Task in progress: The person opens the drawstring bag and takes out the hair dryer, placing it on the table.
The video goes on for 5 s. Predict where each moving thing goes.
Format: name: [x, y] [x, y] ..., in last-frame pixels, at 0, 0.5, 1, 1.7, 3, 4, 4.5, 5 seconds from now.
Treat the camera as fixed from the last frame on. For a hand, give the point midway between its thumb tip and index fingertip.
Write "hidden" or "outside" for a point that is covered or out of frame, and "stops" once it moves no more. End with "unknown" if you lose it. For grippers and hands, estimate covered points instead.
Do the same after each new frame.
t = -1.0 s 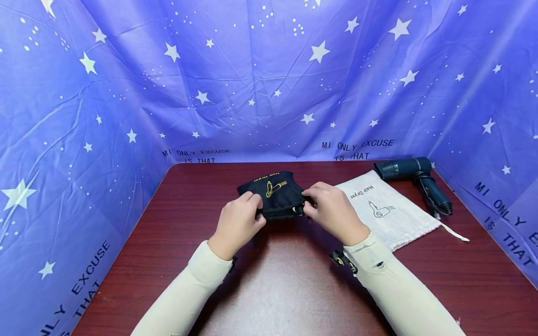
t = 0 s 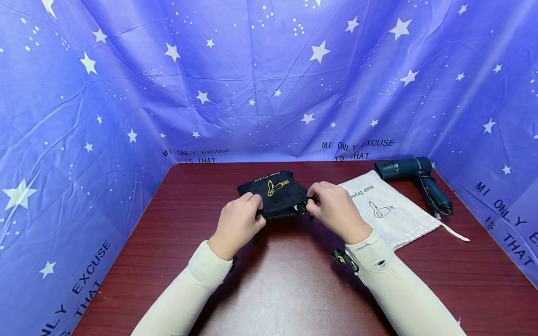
left hand: [264, 213] [264, 214] [262, 215] [261, 216] [261, 217] [268, 231] [272, 236] [272, 226]
right hand: [319, 199] [321, 199] [322, 199] [322, 199] [325, 200] [326, 205] stops

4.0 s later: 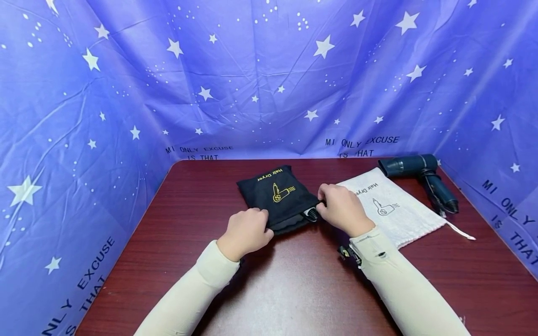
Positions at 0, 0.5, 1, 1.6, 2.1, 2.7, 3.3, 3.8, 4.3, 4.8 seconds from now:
left hand: [271, 229] [275, 234] [275, 224] [262, 208] [251, 193] [247, 187] [247, 190] [245, 189] [247, 191] [251, 192]
right hand: [330, 203] [330, 205] [327, 205] [321, 209] [317, 211] stops

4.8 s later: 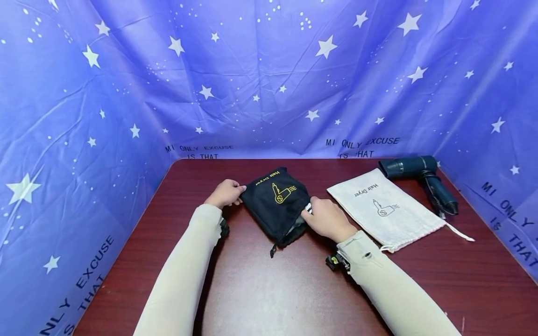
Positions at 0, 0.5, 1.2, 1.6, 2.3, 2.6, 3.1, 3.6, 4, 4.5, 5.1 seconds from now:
black drawstring bag: [277, 202] [277, 200] [274, 199] [273, 198] [271, 198] [269, 198] [267, 198] [264, 196] [260, 195] [257, 194] [252, 193]
white hair dryer: [308, 207] [306, 206] [306, 205] [306, 206] [307, 207] [304, 207] [302, 206] [299, 204] [297, 204] [293, 203] [288, 203]
left hand: [252, 192] [249, 190] [246, 188] [244, 188] [242, 187] [239, 188] [235, 187] [232, 186] [229, 185] [225, 185] [220, 186]

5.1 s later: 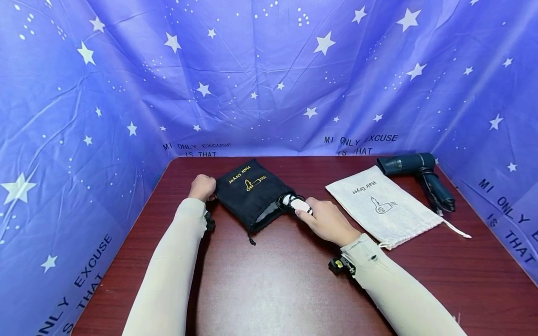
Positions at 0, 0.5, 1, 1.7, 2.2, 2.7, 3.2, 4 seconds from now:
black drawstring bag: [250, 191] [247, 191] [245, 191] [243, 191] [240, 190] stops
white hair dryer: [287, 201] [281, 201] [279, 201] [276, 203] [274, 204] [271, 204] stops
left hand: [218, 184] [215, 184] [213, 184] [211, 183] [206, 183] stops

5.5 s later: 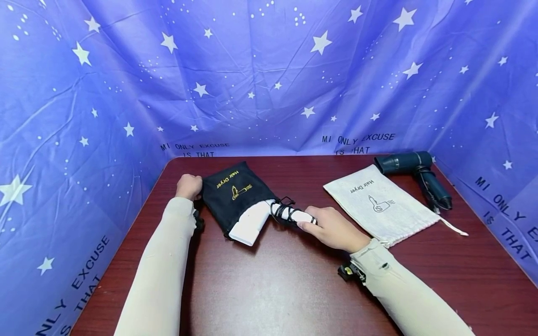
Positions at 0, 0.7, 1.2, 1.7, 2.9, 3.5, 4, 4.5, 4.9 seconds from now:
black drawstring bag: [236, 194] [231, 193] [228, 193] [225, 192] [218, 192] stops
white hair dryer: [270, 210] [269, 211] [271, 210] [273, 208] [276, 206] [276, 206] [278, 203] [284, 196] [289, 189]
left hand: [204, 181] [199, 182] [197, 183] [192, 182] [181, 184] [179, 187] [189, 191] [190, 194] [191, 195]
right hand: [310, 225] [310, 227] [311, 226] [313, 225] [315, 223] [315, 222] [316, 221] [319, 216] [322, 210]

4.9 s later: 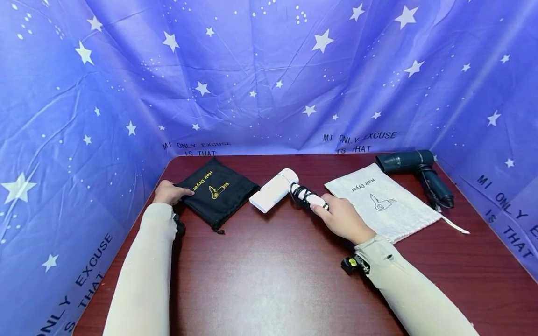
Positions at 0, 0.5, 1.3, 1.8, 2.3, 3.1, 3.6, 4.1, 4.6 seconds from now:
black drawstring bag: [216, 192] [216, 192] [216, 192] [218, 192] [220, 194] [225, 195] [231, 198] [239, 201] [249, 206]
white hair dryer: [291, 188] [297, 180] [302, 174] [304, 169] [306, 166] stops
left hand: [192, 194] [192, 194] [193, 195] [193, 195] [192, 191] [198, 191] [206, 194] [213, 195] [225, 200]
right hand: [324, 209] [327, 200] [328, 192] [328, 189] [328, 187] [330, 179] [303, 183] [286, 196] [282, 203]

